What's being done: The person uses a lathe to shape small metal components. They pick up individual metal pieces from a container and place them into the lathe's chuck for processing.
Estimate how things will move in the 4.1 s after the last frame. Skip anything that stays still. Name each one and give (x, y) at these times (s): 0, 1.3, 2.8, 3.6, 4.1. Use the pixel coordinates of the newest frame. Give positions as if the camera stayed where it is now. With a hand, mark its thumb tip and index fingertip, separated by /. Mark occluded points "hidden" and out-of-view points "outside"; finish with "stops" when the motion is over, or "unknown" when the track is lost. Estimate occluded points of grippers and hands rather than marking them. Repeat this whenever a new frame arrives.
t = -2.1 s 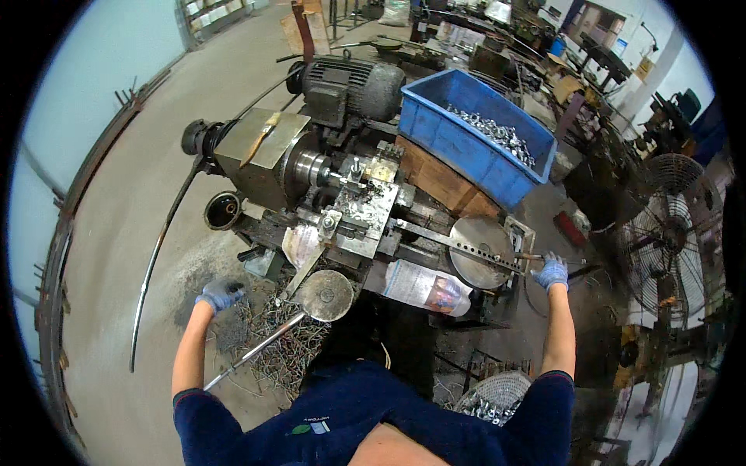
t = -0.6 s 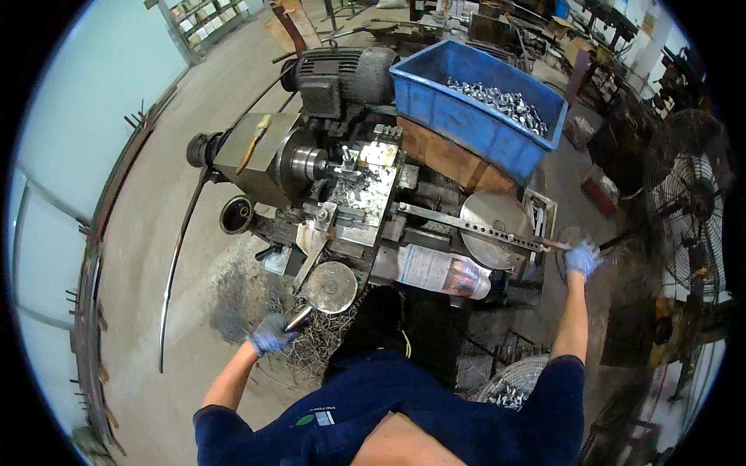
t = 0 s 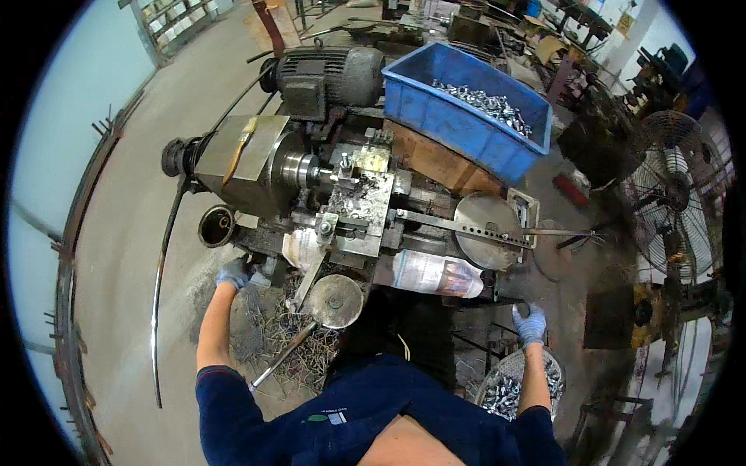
long curved steel collet lever: (162, 256) (182, 274) (177, 260) (179, 265) (183, 281)
small shiny metal component: hidden hidden hidden (524, 375) (439, 219)
left hand: (254, 266)/(245, 261) (195, 306)/(186, 312) (178, 265)/(176, 268) (181, 270)/(179, 274) (192, 291)/(190, 292)
right hand: (515, 308)/(529, 303) (315, 200)/(317, 180) (520, 377)/(529, 378) (521, 372)/(531, 379) (430, 252)/(435, 231)

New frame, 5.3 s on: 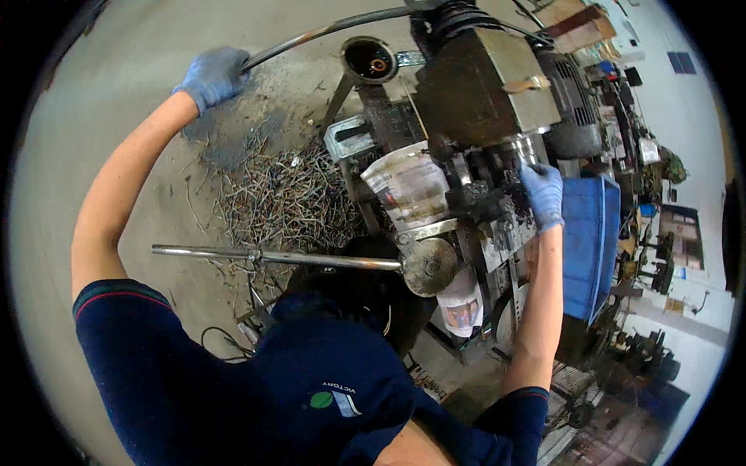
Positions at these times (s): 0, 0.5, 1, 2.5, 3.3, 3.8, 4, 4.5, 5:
long curved steel collet lever: (297, 41) (316, 57) (297, 5) (308, 22) (308, 22) (308, 22) (308, 22) (308, 22) (280, 21)
chrome cross-slide lever with round hub: (277, 256) (277, 256) (277, 256) (316, 247) (305, 237) (317, 257) stops
long steel carriage feed lever on disc: hidden hidden hidden (489, 390) (480, 387) (529, 358) stops
lathe carriage with tool posts: (504, 224) (504, 224) (504, 224) (521, 235) (504, 214) (516, 225) (516, 232) stops
small black switch handle: (364, 133) (364, 133) (364, 133) (364, 133) (364, 133) (364, 133) (349, 115) (350, 126) hidden
small shiny metal component: (527, 170) (528, 168) (525, 166) (512, 166) stops
left hand: (245, 72)/(238, 66) (269, 99)/(260, 90) (233, 24)/(237, 17) (318, 246)/(320, 231) (302, 233)/(304, 221) (326, 164)/(324, 155) (347, 123)/(341, 107) (346, 132)/(337, 122) (286, 10)/(281, 0)
right hand: (518, 161)/(521, 167) (541, 148)/(531, 153) (527, 162)/(529, 164) (484, 373)/(487, 379) (477, 366)/(484, 372) (498, 339)/(517, 345) (459, 356)/(468, 361) (485, 362)/(488, 366) (516, 192)/(530, 182)

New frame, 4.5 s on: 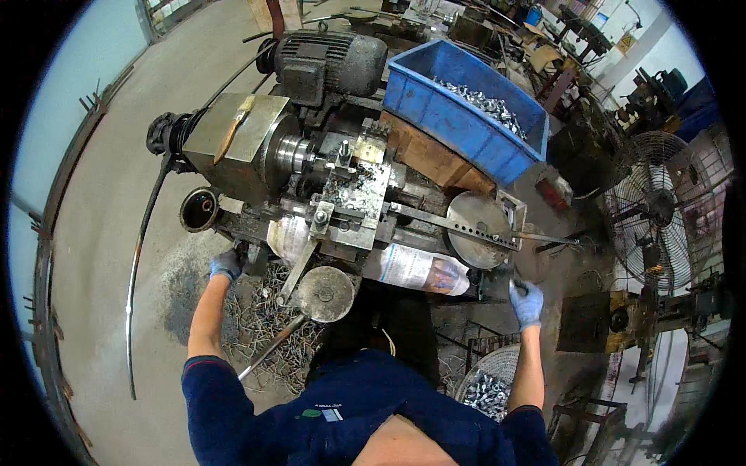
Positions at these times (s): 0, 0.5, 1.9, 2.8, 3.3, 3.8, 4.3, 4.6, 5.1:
long curved steel collet lever: (139, 247) (131, 264) (145, 260) (146, 257) (160, 278) (160, 278) (160, 278) (155, 263) (154, 266)
small shiny metal component: hidden hidden hidden (516, 350) (352, 253) (361, 273) (320, 164) (315, 156) (310, 151)
left hand: (245, 257)/(237, 257) (131, 251)/(125, 246) (151, 282)/(151, 283) (148, 271)/(139, 257) (332, 242)/(348, 240) (367, 268)/(361, 272) (180, 269)/(180, 266) (155, 315)/(148, 311) (155, 305)/(150, 302)
right hand: (512, 283)/(521, 281) (311, 186)/(320, 160) (549, 293)/(555, 291) (512, 349)/(513, 351) (364, 318)/(374, 300) (359, 318)/(362, 287) (311, 198)/(328, 173) (304, 188)/(318, 162) (293, 158)/(316, 149)

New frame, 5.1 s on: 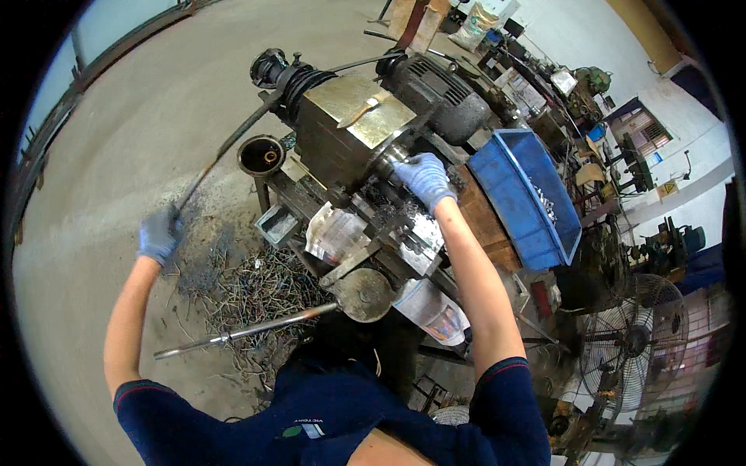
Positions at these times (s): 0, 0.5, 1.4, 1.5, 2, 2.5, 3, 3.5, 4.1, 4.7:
long curved steel collet lever: (200, 178) (194, 145) (205, 155) (205, 155) (205, 155) (205, 155) (205, 155) (205, 155) (205, 155) (220, 174)
chrome cross-slide lever with round hub: (247, 331) (247, 331) (247, 331) (247, 331) (260, 313) (256, 315) (272, 321) stops
long steel carriage feed lever on disc: (542, 332) (542, 332) (537, 333) (533, 342) (496, 389) (499, 381) (537, 326) (543, 330) stops
lathe carriage with tool posts: (417, 233) (417, 233) (417, 233) (426, 222) (413, 215) (419, 219) (432, 223) stops
small shiny metal component: (403, 167) (415, 181) (415, 181) (415, 181) (415, 181) (415, 181) (415, 181) (415, 181) (415, 181) (400, 169)
left hand: (171, 215)/(168, 209) (178, 167)/(178, 160) (252, 272)/(251, 260) (269, 312)/(269, 296) (276, 315)/(278, 305) (269, 314)/(265, 307) (286, 310)/(278, 304) (284, 217)/(272, 215) (264, 215)/(259, 211) (198, 221)/(182, 213)
right hand: (392, 165)/(409, 168) (418, 175)/(428, 174) (521, 333)/(536, 325) (521, 338)/(531, 336) (489, 369)/(494, 377) (492, 364)/(501, 368) (506, 323)/(528, 317) (468, 373)/(474, 375) (486, 265)/(496, 256) (385, 190)/(397, 179)

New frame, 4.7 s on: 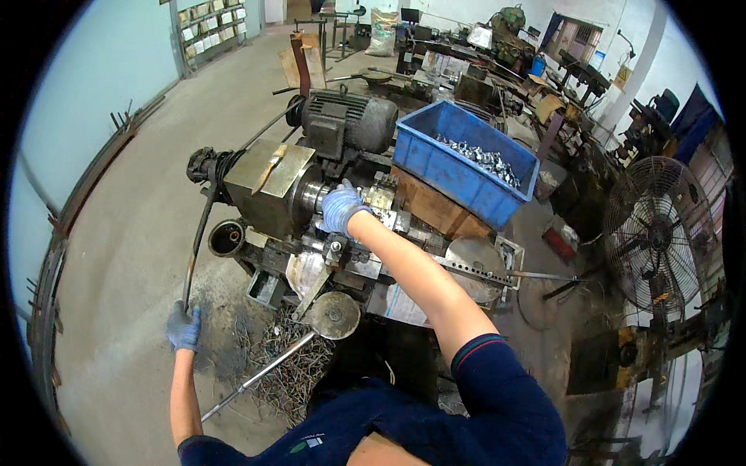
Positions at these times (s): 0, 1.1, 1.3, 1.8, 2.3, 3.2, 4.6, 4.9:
long curved steel collet lever: (191, 266) (185, 257) (180, 259) (180, 263) (265, 279) hidden (184, 270) (161, 255)
small shiny metal component: hidden hidden hidden (510, 404) (373, 276) (379, 285) (327, 199) (329, 196)
left hand: (197, 309)/(183, 307) (180, 277)/(173, 284) (178, 271)/(169, 277) (178, 280)/(173, 283) (346, 265)/(358, 264) (373, 290)/(374, 277) (184, 318)/(179, 317) (145, 293)/(144, 291)
right hand: (323, 224)/(331, 209) (552, 342)/(556, 345) (527, 399)/(531, 403) (508, 398)/(514, 400) (373, 323)/(380, 299) (361, 334)/(378, 313) (310, 206)/(327, 199) (312, 202)/(332, 198)

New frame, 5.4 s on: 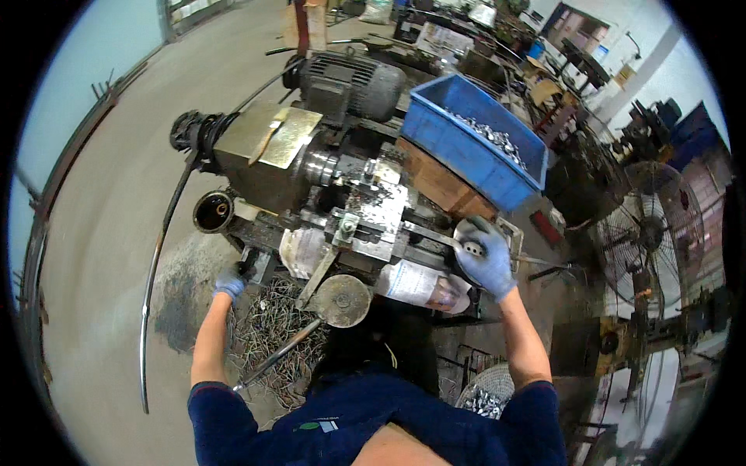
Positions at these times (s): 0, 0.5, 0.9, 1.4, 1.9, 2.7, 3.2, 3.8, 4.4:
chrome cross-slide lever with round hub: (277, 354) (277, 354) (271, 357) (277, 325) (244, 352) (271, 361) stops
long steel carriage feed lever on disc: (545, 263) (546, 263) (547, 284) (523, 347) (534, 323) (542, 254) stops
lathe carriage with tool posts: (375, 212) (375, 212) (375, 212) (396, 210) (379, 206) (369, 210) stops
small shiny metal component: (340, 174) (340, 174) (340, 174) (340, 174) (340, 174) (340, 174) (340, 174) (328, 170) (439, 145)
left hand: (242, 270)/(238, 263) (241, 290)/(235, 283) (283, 353)/(277, 343) (297, 320)/(299, 314) (258, 336)/(261, 334) (238, 261)/(229, 255) (244, 270)/(237, 268) (163, 286)/(149, 287) (173, 271)/(171, 272)
right hand: (459, 245)/(465, 239) (522, 266)/(533, 254) (527, 281)/(538, 278) (502, 322)/(508, 328) (509, 300)/(515, 305) (492, 317)/(503, 314) (491, 273)/(497, 268) (316, 195)/(323, 176) (439, 148)/(456, 143)

